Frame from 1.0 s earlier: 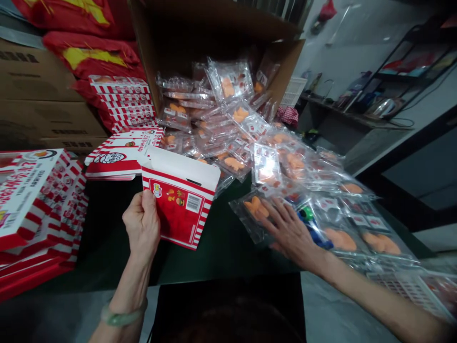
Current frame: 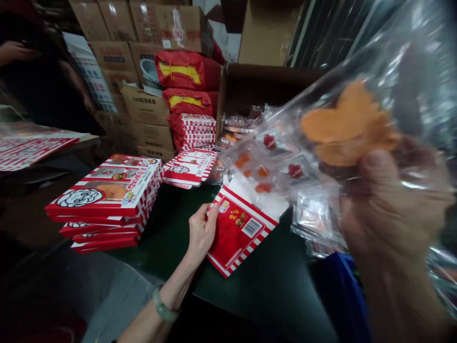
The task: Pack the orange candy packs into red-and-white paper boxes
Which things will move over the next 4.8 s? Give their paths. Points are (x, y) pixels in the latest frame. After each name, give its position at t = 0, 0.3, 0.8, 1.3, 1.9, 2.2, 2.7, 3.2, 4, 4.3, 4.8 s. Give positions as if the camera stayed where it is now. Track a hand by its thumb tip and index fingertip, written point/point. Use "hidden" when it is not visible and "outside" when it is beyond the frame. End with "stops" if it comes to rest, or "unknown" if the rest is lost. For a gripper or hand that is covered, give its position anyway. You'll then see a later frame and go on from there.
red-and-white paper box: (239, 229) (240, 231) (237, 233) (241, 221) (250, 237) (250, 241) (252, 234) (249, 230) (261, 223) (260, 218) (264, 210)
clear pack of orange candy: (328, 133) (303, 158) (275, 152) (279, 149) (284, 162) (255, 189) (257, 189) (245, 191) (256, 197) (250, 201) (267, 198)
left hand: (216, 205)/(218, 212) (215, 206)/(217, 214) (206, 211)/(211, 218) (214, 205)/(215, 205) (227, 202)/(218, 194) (234, 210)/(227, 204) (241, 207)/(220, 195) (242, 203)/(228, 187) (244, 194)/(238, 190) (240, 201)/(232, 190) (248, 194)/(248, 195)
right hand: (362, 160)/(392, 147) (331, 162)/(341, 149) (305, 151)/(310, 144) (305, 158)/(314, 151) (311, 171)/(313, 150) (276, 195)/(267, 186) (278, 191)/(282, 158) (267, 212)/(243, 203) (266, 194)/(258, 196) (266, 213)/(252, 219) (286, 207)/(286, 204)

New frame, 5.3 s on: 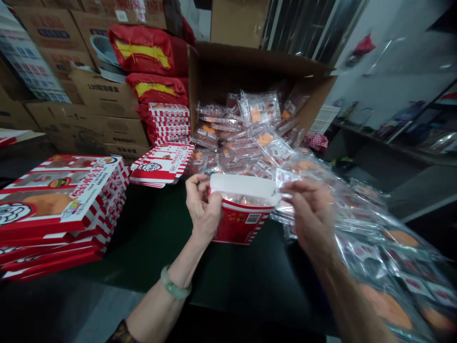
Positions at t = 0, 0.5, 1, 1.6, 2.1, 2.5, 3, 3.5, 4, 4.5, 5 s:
red-and-white paper box: (241, 212) (232, 225) (229, 227) (229, 229) (236, 231) (240, 232) (239, 230) (238, 230) (246, 233) (258, 241) (232, 285)
left hand: (218, 194)/(206, 182) (210, 201)/(214, 201) (215, 197)/(212, 195) (215, 211)/(213, 207) (226, 215)/(226, 209) (230, 218)/(226, 208) (230, 218)/(225, 207) (228, 215)/(225, 206) (244, 237)/(247, 231) (251, 253)/(256, 249) outside
right hand: (295, 194)/(295, 187) (271, 211)/(273, 209) (261, 206)/(262, 200) (257, 226)/(254, 215) (273, 232)/(279, 216) (364, 293)/(378, 312) (363, 288)/(371, 300) (355, 325)/outside (253, 228)/(257, 258) (256, 223)/(250, 253) (277, 235)/(249, 245)

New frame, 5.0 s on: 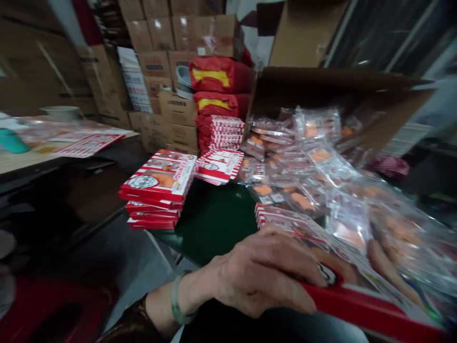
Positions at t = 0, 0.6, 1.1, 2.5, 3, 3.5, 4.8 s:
red-and-white paper box: (336, 267) (161, 166) stops
red-and-white paper box: (219, 164) (219, 164) (224, 162) (325, 197) (307, 217) (290, 187) (341, 285)
left hand: (312, 313)/(312, 317) (133, 188)/(148, 172) (197, 201)/(202, 193) (254, 196)/(235, 186) (291, 227)/(301, 213) (280, 196)/(278, 184) (287, 254)/(282, 226)
right hand: (361, 248)/(326, 249) (191, 162)/(200, 167) (242, 161)/(239, 166) (345, 199)/(338, 196) (312, 214)/(303, 198) (310, 186)/(327, 165) unknown

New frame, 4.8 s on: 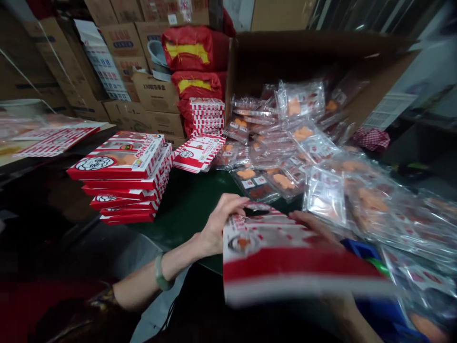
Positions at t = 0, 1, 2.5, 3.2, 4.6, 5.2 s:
red-and-white paper box: (293, 255) (252, 196) (248, 202) (254, 203) (255, 203) (260, 200)
left hand: (251, 233)/(248, 206) (239, 182)/(232, 169) (235, 181)/(237, 182) (244, 194)/(238, 183) (249, 194)/(242, 187) (254, 208)/(255, 207)

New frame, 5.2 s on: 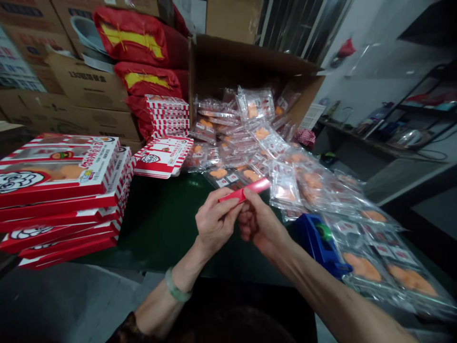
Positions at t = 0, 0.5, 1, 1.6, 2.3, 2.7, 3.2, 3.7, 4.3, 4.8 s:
red-and-white paper box: (243, 195) (215, 190) (233, 197) (221, 202) (232, 203) (235, 206) (237, 204) (231, 203) (230, 205) (229, 200)
clear pack of orange candy: (284, 184) (284, 184) (284, 184) (284, 178) (295, 150) (288, 151) (279, 149) (271, 148) (265, 150) (266, 157)
left hand: (238, 205)/(241, 202) (180, 187)/(176, 191) (223, 207)/(211, 186) (205, 191)/(202, 197) (212, 186)/(212, 191) (212, 186)/(212, 190) (208, 180)/(212, 190) (204, 177)/(210, 187) (188, 183)/(203, 186) (202, 178)/(208, 195)
right hand: (245, 189)/(243, 215) (236, 208)/(242, 212) (238, 202)/(230, 199) (278, 190)/(279, 182) (322, 131)/(325, 126) (304, 117)/(294, 120) unknown

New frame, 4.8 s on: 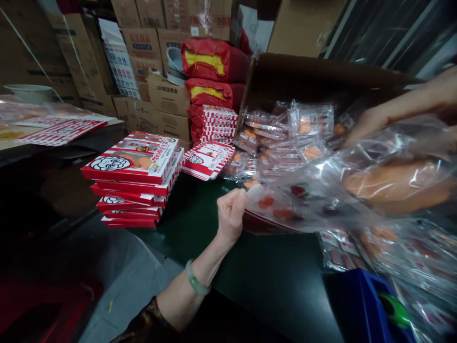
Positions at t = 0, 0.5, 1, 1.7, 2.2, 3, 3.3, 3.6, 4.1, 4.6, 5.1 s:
red-and-white paper box: (266, 222) (273, 220) (254, 221) (252, 219) (253, 217) (257, 215) (258, 216) (256, 221) (257, 220) (260, 223) (260, 219)
clear pack of orange candy: (326, 189) (326, 197) (258, 179) hidden hidden (261, 201) (262, 203) (260, 198) hidden hidden hidden
left hand: (242, 192)/(243, 210) (251, 193)/(255, 189) (231, 181)/(235, 193) (233, 185)/(228, 180) (235, 190)/(237, 184) (233, 187)/(236, 198) (235, 191)/(233, 190) (239, 191)/(236, 185) (251, 195)/(244, 185) (245, 190)/(249, 196) (249, 205)/(252, 199)

